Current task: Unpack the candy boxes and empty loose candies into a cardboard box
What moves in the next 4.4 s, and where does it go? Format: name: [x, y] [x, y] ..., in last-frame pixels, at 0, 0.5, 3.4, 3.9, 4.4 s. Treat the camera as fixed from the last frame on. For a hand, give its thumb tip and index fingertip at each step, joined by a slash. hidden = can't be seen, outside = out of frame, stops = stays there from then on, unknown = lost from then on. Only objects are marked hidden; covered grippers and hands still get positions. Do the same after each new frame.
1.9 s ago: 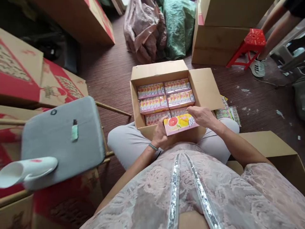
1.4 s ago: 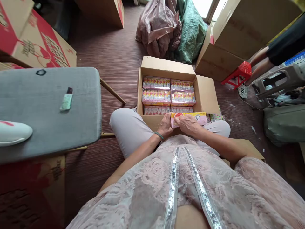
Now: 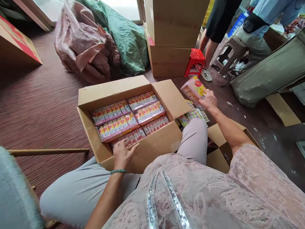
pink and yellow candy box: [194, 90] [206, 105] [195, 101] stops
pink and yellow candy box: [118, 127] [118, 127] [126, 141] [124, 140] [125, 138]
small thin knife: hidden hidden [143, 130] [137, 135] [151, 131]
left hand: [137, 142]/[128, 138] [128, 137]/[116, 133] [130, 136]/[124, 136] [124, 144]/[120, 139] unknown
right hand: [198, 100]/[205, 93] [204, 109]/[210, 104] [140, 133]/[146, 134] [133, 134]/[136, 134] [132, 135]/[140, 131]

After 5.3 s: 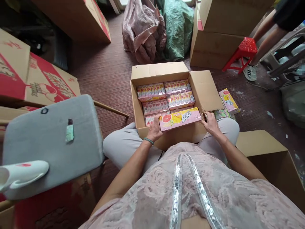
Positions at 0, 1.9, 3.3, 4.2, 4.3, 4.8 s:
pink and yellow candy box: [180, 119] [192, 105] hidden hidden hidden hidden
pink and yellow candy box: [181, 100] hidden [182, 100] [185, 102] [186, 101] [184, 112]
small thin knife: [204, 117] hidden [211, 80] [197, 91] [197, 91] [198, 101]
left hand: [169, 129]/[162, 115] [172, 121]/[163, 105] [180, 104]/[173, 98] [178, 109]/[172, 108] [177, 110]/[171, 107] [172, 125]/[167, 113]
right hand: [198, 120]/[201, 114] [201, 111]/[199, 101] [209, 78]/[207, 81] [195, 88]/[193, 93] [196, 87]/[192, 91] [197, 102]/[193, 103]

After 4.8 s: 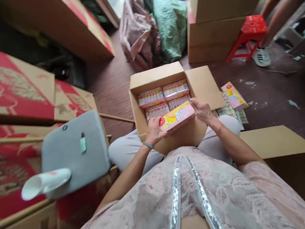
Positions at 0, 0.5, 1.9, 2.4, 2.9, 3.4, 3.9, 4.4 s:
pink and yellow candy box: [177, 117] [182, 123] [173, 124] [229, 76] [217, 100] [217, 97] stops
pink and yellow candy box: [151, 97] [151, 97] [151, 97] [151, 97] [151, 97] [149, 96] [148, 100] [152, 105]
small thin knife: [192, 102] hidden [170, 122] [180, 111] [190, 101] [200, 90] [195, 90] [192, 94]
left hand: [169, 130]/[162, 119] [172, 135]/[164, 127] [166, 135]/[160, 124] [171, 136]/[167, 127] [164, 124]/[160, 121] [154, 102]/[151, 93] [154, 104]/[152, 98] [145, 110]/[142, 107]
right hand: [190, 104]/[187, 105] [168, 135]/[170, 135] [177, 129]/[168, 124] [226, 83]/[241, 80] [222, 91]/[229, 96] [194, 88]/[198, 97] [190, 88]/[193, 95] [189, 92]/[189, 95]

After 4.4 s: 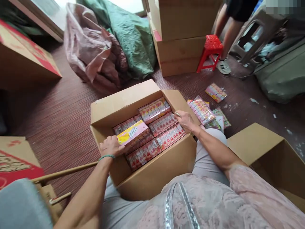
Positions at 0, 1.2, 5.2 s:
pink and yellow candy box: [132, 134] [163, 159] hidden
pink and yellow candy box: [154, 110] [154, 110] [165, 137]
left hand: [124, 143]/[118, 141] [153, 172]/[145, 163] [158, 154]/[150, 144]
right hand: [174, 114]/[175, 116] [156, 172]/[158, 168] [230, 127]/[222, 123]

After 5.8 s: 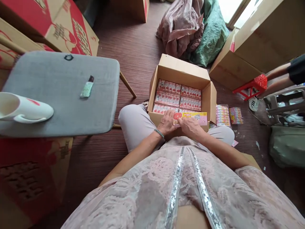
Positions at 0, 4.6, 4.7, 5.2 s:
pink and yellow candy box: [192, 118] [231, 136] stops
right hand: [183, 123]/[181, 124] [220, 100]/[217, 106] stops

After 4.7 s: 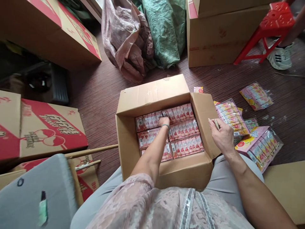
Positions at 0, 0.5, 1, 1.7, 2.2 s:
red and white candy box: [180, 114] [180, 115] [181, 133] [183, 174] [182, 180]
small thin knife: [216, 124] [213, 124] [216, 124] [210, 141] [184, 178]
left hand: [169, 116]/[164, 118] [177, 120]/[170, 121] unknown
right hand: [210, 120]/[211, 129] [206, 120]/[210, 130] [209, 121]/[212, 129] [205, 143]/[200, 138] [183, 182]/[182, 172]

